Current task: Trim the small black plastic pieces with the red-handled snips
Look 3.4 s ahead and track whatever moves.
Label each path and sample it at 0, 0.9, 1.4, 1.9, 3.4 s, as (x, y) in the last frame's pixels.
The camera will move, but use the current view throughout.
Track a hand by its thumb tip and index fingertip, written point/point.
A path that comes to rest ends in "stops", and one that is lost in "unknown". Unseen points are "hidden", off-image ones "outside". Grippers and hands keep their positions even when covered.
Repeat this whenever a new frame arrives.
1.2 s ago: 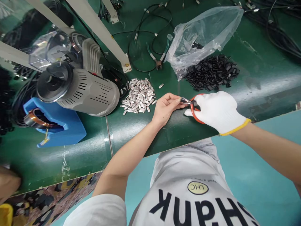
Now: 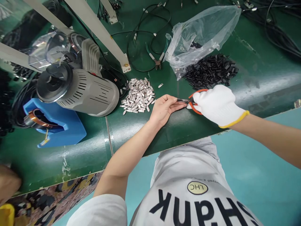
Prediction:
red-handled snips: (191, 101) (193, 102) (195, 104) (195, 106) (214, 87)
small black plastic piece: (179, 100) (181, 99) (182, 100) (183, 105) hidden
left hand: (178, 98)/(176, 102) (181, 99)/(182, 97) (183, 101)/(182, 102) (186, 100)/(180, 107) (205, 91)/(210, 78)
right hand: (195, 100)/(204, 103) (189, 107)/(201, 103) (189, 112)/(198, 106) (189, 113)/(198, 105) (209, 94)/(223, 85)

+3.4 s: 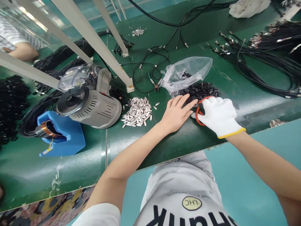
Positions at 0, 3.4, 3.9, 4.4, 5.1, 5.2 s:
red-handled snips: (199, 108) (234, 93) hidden hidden (183, 118) (182, 118)
left hand: (190, 111)/(194, 101) (185, 76)/(186, 76) (185, 90)/(186, 89) (172, 116)/(172, 117) stops
right hand: (195, 113)/(206, 106) (230, 87)/(228, 90) unknown

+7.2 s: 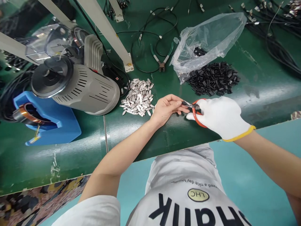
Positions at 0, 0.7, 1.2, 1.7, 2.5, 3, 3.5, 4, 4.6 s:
right hand: (192, 116)/(203, 107) (188, 117)/(202, 108) (189, 116)/(202, 109) (189, 116)/(203, 109) (186, 116)/(200, 111) (183, 115)/(198, 111) stops

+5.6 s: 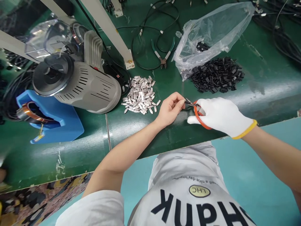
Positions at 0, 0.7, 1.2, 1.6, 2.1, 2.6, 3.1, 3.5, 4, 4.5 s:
right hand: (192, 118)/(203, 109) (192, 119)/(204, 111) (192, 115)/(203, 109) (192, 115)/(204, 111) (191, 117)/(204, 111) (189, 116)/(203, 111) (190, 114)/(202, 110) (188, 112)/(201, 110) stops

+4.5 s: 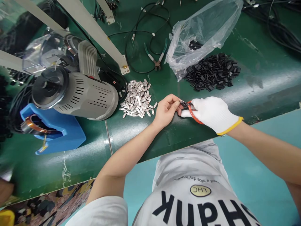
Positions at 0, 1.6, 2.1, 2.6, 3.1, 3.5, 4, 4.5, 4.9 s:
red-handled snips: (190, 106) hidden (202, 104) (209, 90) (209, 88) (199, 93) (198, 98) (210, 85) (216, 85)
small black plastic piece: (181, 102) (185, 103) (184, 104) (185, 98) (184, 98) (184, 98) (185, 99) (181, 98) (181, 95)
left hand: (182, 101)/(180, 104) (185, 102)/(183, 105) (183, 97)/(179, 104) (182, 100)/(183, 99) (179, 100)/(181, 97) (179, 101)/(182, 97) (184, 104)/(182, 98) (180, 98)/(178, 102) (178, 97)/(179, 99)

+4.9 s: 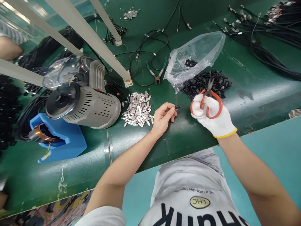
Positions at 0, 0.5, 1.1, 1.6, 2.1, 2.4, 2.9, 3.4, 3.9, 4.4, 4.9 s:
red-handled snips: (207, 99) (198, 100) (196, 120) (198, 120) (197, 121) (196, 121) (196, 119) (193, 120) (193, 121) (193, 121) (190, 121)
small black plastic piece: (177, 107) (176, 111) (183, 118) stops
left hand: (175, 109)/(176, 110) (175, 112)/(176, 113) (184, 119)/(184, 119) (185, 120)/(184, 122) (184, 120)/(184, 122) (185, 120)/(183, 122) (183, 118)/(182, 120) (183, 120)/(182, 118) (186, 122)/(183, 121) stops
right hand: (206, 97)/(201, 99) (190, 102)/(187, 102) (192, 129)/(200, 118) (193, 129)/(202, 118) (192, 130)/(201, 119) (192, 129)/(201, 118) (191, 128)/(202, 118) (188, 126)/(198, 119) (189, 127)/(200, 120) (187, 128)/(200, 122) (183, 128)/(198, 122)

